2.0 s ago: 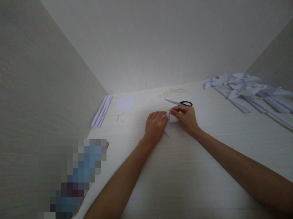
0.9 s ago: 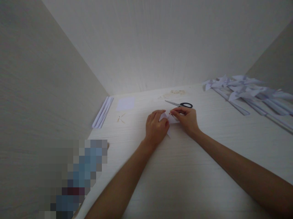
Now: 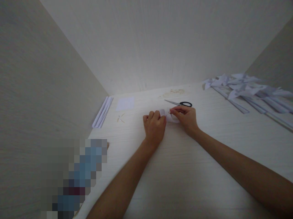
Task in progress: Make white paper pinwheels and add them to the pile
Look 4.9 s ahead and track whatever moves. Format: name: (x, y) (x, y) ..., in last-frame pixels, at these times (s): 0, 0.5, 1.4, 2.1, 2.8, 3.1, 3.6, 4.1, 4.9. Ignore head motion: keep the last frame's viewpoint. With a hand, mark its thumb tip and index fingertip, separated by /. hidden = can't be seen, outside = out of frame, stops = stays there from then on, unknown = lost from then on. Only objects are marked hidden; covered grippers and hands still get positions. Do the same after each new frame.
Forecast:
white paper pinwheel head: (168, 116) (168, 117) (167, 117) (167, 116) (164, 113) (164, 113) (165, 110) (165, 109) (165, 112)
left hand: (165, 117)/(164, 121) (165, 118)/(164, 121) (165, 118)/(164, 121) (166, 118)/(166, 118) (160, 111)/(162, 110) (159, 112)/(163, 114) (160, 110)/(162, 106) (160, 112)/(163, 106) (163, 116)/(164, 110)

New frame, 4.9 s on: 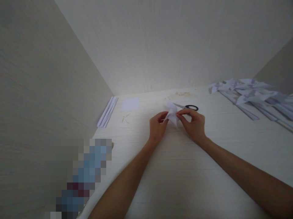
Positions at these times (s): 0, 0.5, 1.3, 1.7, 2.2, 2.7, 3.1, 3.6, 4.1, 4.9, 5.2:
white paper pinwheel head: (172, 114) (173, 117) (170, 119) (170, 120) (169, 114) (163, 112) (165, 116) (161, 113) (162, 112) (157, 120) (157, 114)
left hand: (169, 119)/(171, 113) (171, 121)/(175, 122) (174, 122)/(177, 122) (172, 122)/(175, 123) (166, 119)/(169, 120) (164, 117)/(165, 118) (166, 118)/(165, 119) (163, 115)/(164, 115) (166, 116)/(165, 116) (164, 119)/(161, 119) (161, 120)/(158, 117)
right hand: (179, 115)/(178, 115) (178, 115)/(178, 115) (176, 117)/(176, 118) (174, 118)/(175, 119) (179, 116)/(178, 115) (181, 114)/(182, 114) (184, 112)/(185, 113) (185, 111)/(185, 113) (184, 111)/(185, 112) (174, 116)/(174, 117) (159, 114)/(158, 115)

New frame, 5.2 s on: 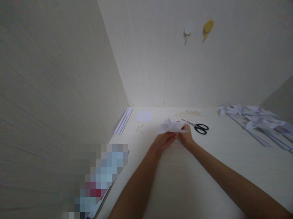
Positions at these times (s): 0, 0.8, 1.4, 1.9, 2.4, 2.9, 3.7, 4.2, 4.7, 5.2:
white paper pinwheel head: (173, 127) (176, 123) (180, 125) (182, 128) (183, 127) (186, 124) (184, 124) (184, 123) (184, 123) (190, 123)
rolled white paper stick: (127, 122) (127, 122) (127, 122) (127, 122) (127, 122) (127, 122) (127, 122) (128, 119) (145, 111) (177, 142)
left hand: (178, 132)/(174, 130) (174, 129)/(175, 128) (176, 130)/(178, 130) (180, 130)/(181, 131) (178, 129)/(177, 127) (171, 123)/(173, 125) (128, 117)/(128, 119) (129, 119)/(128, 119) (143, 109)/(144, 111) (177, 139)/(178, 129)
right hand: (173, 128)/(173, 128) (194, 125)/(194, 126) (190, 128)/(187, 127) (185, 131)/(184, 129) (184, 130)/(184, 129) (187, 127)/(187, 127) (186, 128)/(185, 128) (186, 127)/(185, 128) (186, 127)/(185, 127) (192, 125)/(192, 125)

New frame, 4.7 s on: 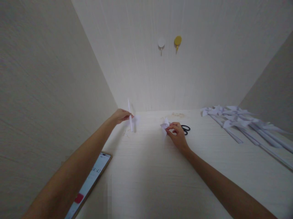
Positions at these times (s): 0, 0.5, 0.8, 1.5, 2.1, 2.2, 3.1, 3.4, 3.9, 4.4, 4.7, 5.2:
rolled white paper stick: (130, 117) (156, 147) (152, 144) (147, 147) (147, 153) (147, 154) (146, 153) (145, 152) (145, 153) stops
left hand: (129, 115)/(131, 117) (158, 142)/(160, 132) (156, 128)/(162, 128) (156, 129)/(160, 128) (162, 133)/(165, 133) (162, 134)/(164, 132) (160, 133)/(163, 130) (160, 133)/(163, 130) (161, 134)/(162, 129) (162, 135)/(163, 130) stops
right hand: (166, 130)/(166, 130) (172, 128)/(172, 128) (171, 127)/(171, 128) (170, 129)/(171, 129) (170, 130)/(169, 130) (169, 130)/(169, 130) (170, 130)/(169, 131) (170, 130)/(169, 131) (172, 132)/(170, 132) stops

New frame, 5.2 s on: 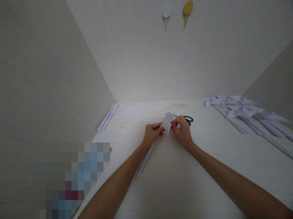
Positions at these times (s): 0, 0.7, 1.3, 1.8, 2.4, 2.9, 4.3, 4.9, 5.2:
left hand: (164, 128)/(166, 122) (163, 126)/(162, 126) (164, 127)/(163, 128) (163, 128)/(163, 129) (164, 128)/(163, 129) (163, 127)/(162, 129) (162, 127)/(161, 136) (160, 122)/(162, 128) (159, 120)/(163, 123)
right hand: (173, 124)/(172, 126) (171, 124)/(169, 125) (169, 124)/(171, 128) (170, 124)/(171, 129) (169, 124)/(170, 129) (169, 124)/(170, 129) (168, 125)/(168, 130) stops

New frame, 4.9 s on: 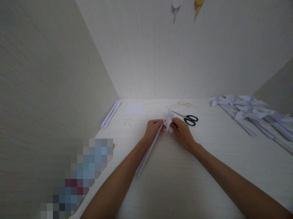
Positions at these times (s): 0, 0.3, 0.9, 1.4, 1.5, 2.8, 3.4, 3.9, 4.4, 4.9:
white paper pinwheel head: (170, 120) (170, 121) (170, 121) (171, 122) (170, 122) (170, 121) (169, 119) (169, 119) (168, 119) (156, 110)
rolled white paper stick: (151, 148) (150, 148) (150, 148) (149, 149) (149, 150) (153, 151) (160, 156) (158, 156) (157, 156) (162, 146)
left hand: (164, 120)/(166, 127) (163, 119)/(167, 121) (165, 121)/(165, 124) (166, 122)/(166, 124) (166, 122)/(166, 124) (166, 121)/(166, 124) (167, 124)/(167, 130) (168, 125)/(168, 130) (168, 125)/(167, 131) (157, 115)/(159, 118)
right hand: (171, 123)/(173, 128) (171, 124)/(173, 129) (173, 124)/(173, 128) (173, 125)/(174, 129) (173, 125)/(174, 129) (172, 123)/(171, 125) (174, 121)/(173, 121) (172, 123)/(172, 123) (175, 121)/(174, 120) (163, 133)/(168, 139)

